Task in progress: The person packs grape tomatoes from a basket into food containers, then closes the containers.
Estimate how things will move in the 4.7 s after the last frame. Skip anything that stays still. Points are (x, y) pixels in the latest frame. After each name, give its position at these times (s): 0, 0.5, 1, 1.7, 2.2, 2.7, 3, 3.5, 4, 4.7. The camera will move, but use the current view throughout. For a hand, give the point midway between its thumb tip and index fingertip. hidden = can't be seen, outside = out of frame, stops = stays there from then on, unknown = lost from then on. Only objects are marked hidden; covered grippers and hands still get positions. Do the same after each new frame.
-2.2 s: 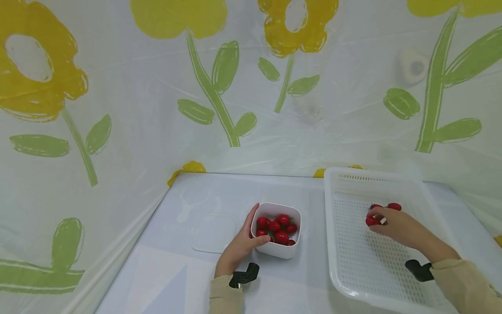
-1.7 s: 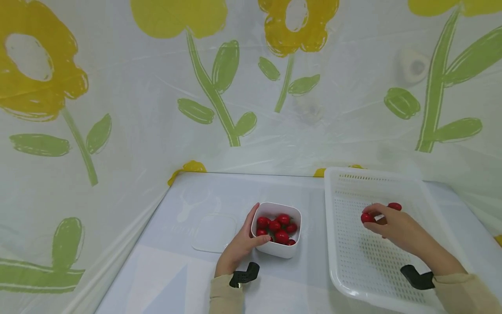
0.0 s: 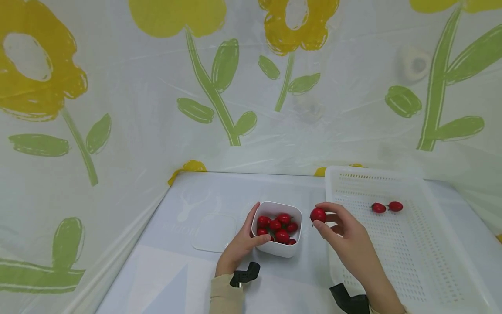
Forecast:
red grape tomato: (318, 215) (305, 212) (295, 219) (280, 226) (278, 226) (279, 227) (277, 227) (276, 225) hidden hidden
right hand: (315, 215) (302, 212) (289, 220) (274, 226) (274, 228) (275, 230) (276, 229) (279, 228) (277, 226) (307, 216)

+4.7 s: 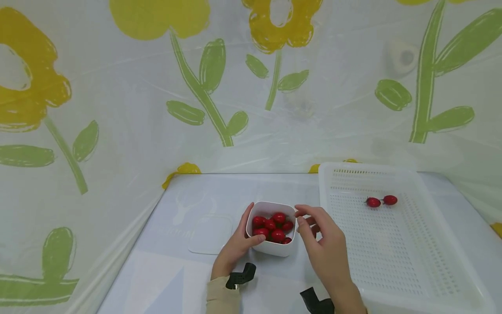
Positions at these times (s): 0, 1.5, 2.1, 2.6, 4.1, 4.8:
red grape tomato: (373, 202) (373, 202) (373, 202) (372, 202) (359, 198) (336, 206)
right hand: (297, 215) (356, 193) (368, 195) (366, 203) (354, 200) (331, 209)

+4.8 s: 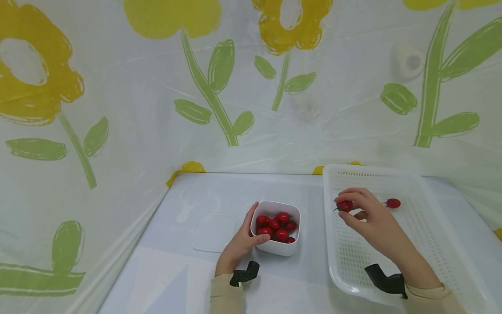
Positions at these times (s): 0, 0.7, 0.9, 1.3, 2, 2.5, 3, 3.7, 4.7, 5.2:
red grape tomato: (344, 206) (306, 218) (299, 221) (287, 224) (285, 229) hidden hidden hidden hidden hidden
right hand: (337, 209) (299, 219) (291, 222) (281, 225) (279, 229) (279, 226) (287, 224) (331, 208) (369, 188) (386, 193)

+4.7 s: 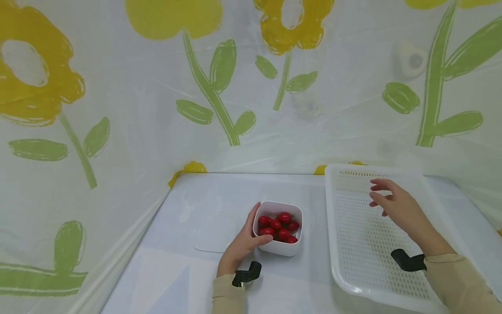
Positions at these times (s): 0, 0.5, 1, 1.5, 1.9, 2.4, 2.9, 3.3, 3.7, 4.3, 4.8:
red grape tomato: (396, 202) (396, 202) (393, 205) (392, 207) (385, 209) (376, 203) (363, 200) (340, 205) (317, 214) (285, 225) (285, 227)
right hand: (371, 187) (389, 192) (388, 197) (383, 210) (378, 215) (368, 204) (357, 200) (335, 204) (310, 212) (280, 225) (280, 227)

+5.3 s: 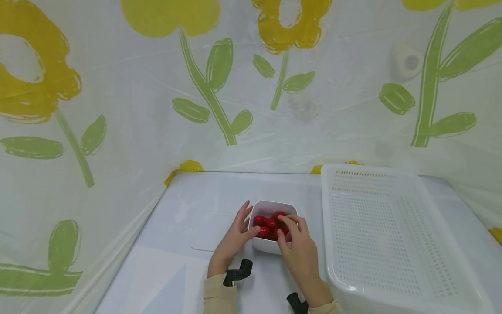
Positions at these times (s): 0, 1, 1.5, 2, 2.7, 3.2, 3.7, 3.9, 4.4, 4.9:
translucent plastic container lid: (212, 232) (212, 232) (215, 233) (215, 224) (238, 201) (259, 210) (273, 217) stops
left hand: (252, 213) (207, 222) (208, 222) (197, 209) (210, 195) (233, 194) (255, 209) (257, 209) (259, 207) (258, 203)
right hand: (276, 226) (232, 257) (231, 252) (232, 240) (263, 217) (283, 213) (282, 216) (280, 219) (284, 219) (285, 217)

